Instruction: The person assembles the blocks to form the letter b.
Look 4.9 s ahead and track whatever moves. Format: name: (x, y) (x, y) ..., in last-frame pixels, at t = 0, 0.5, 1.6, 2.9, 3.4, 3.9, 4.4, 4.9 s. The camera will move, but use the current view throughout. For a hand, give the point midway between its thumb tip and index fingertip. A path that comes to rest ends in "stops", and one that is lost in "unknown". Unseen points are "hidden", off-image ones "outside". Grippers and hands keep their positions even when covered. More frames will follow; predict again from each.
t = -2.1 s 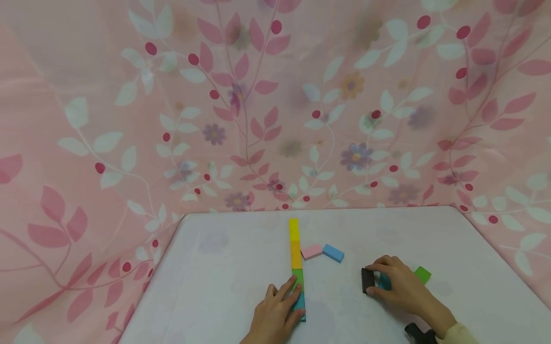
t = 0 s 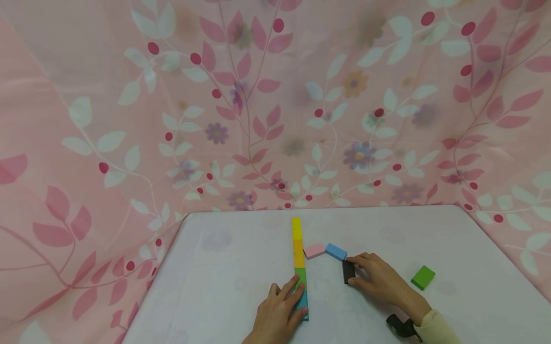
teal block: hidden hidden (385, 290) (329, 303) (320, 304) stops
right hand: (347, 272) (347, 271) (389, 293) (327, 308) (319, 308) (320, 309) (379, 272) (427, 284)

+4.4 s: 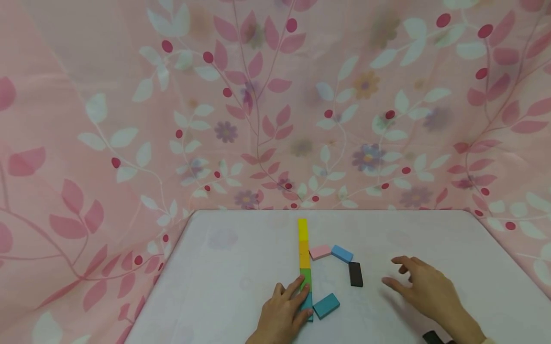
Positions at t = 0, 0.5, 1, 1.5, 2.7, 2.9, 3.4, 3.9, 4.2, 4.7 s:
green block: (433, 282) (433, 282) (427, 285) (410, 295) (361, 305) (356, 303) (350, 298) (349, 295) (348, 295) (344, 299)
right hand: (386, 275) (436, 289) (431, 295) (412, 302) (363, 315) (358, 314) (352, 310) (351, 306) (350, 304) (329, 309)

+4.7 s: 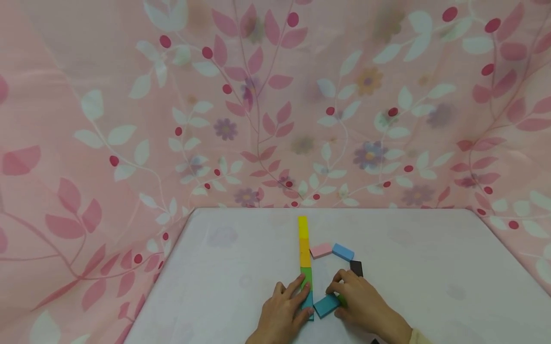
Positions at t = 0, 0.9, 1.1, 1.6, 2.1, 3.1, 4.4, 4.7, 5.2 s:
right hand: (330, 309) (335, 310) (335, 311) (336, 312) (334, 313) (337, 311) (357, 273) (357, 273) (362, 265)

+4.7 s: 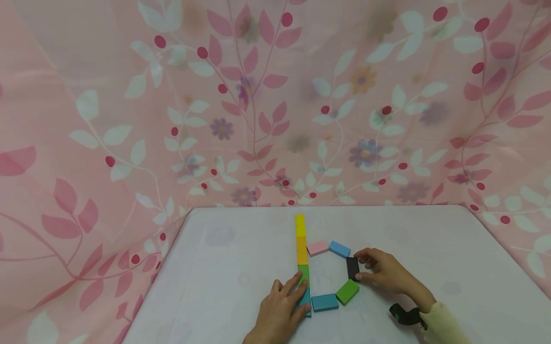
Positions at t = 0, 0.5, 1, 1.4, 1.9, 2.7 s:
left hand: (310, 297) (310, 297) (310, 297) (305, 287) (290, 275) (289, 275)
right hand: (353, 270) (358, 262) (379, 249) stops

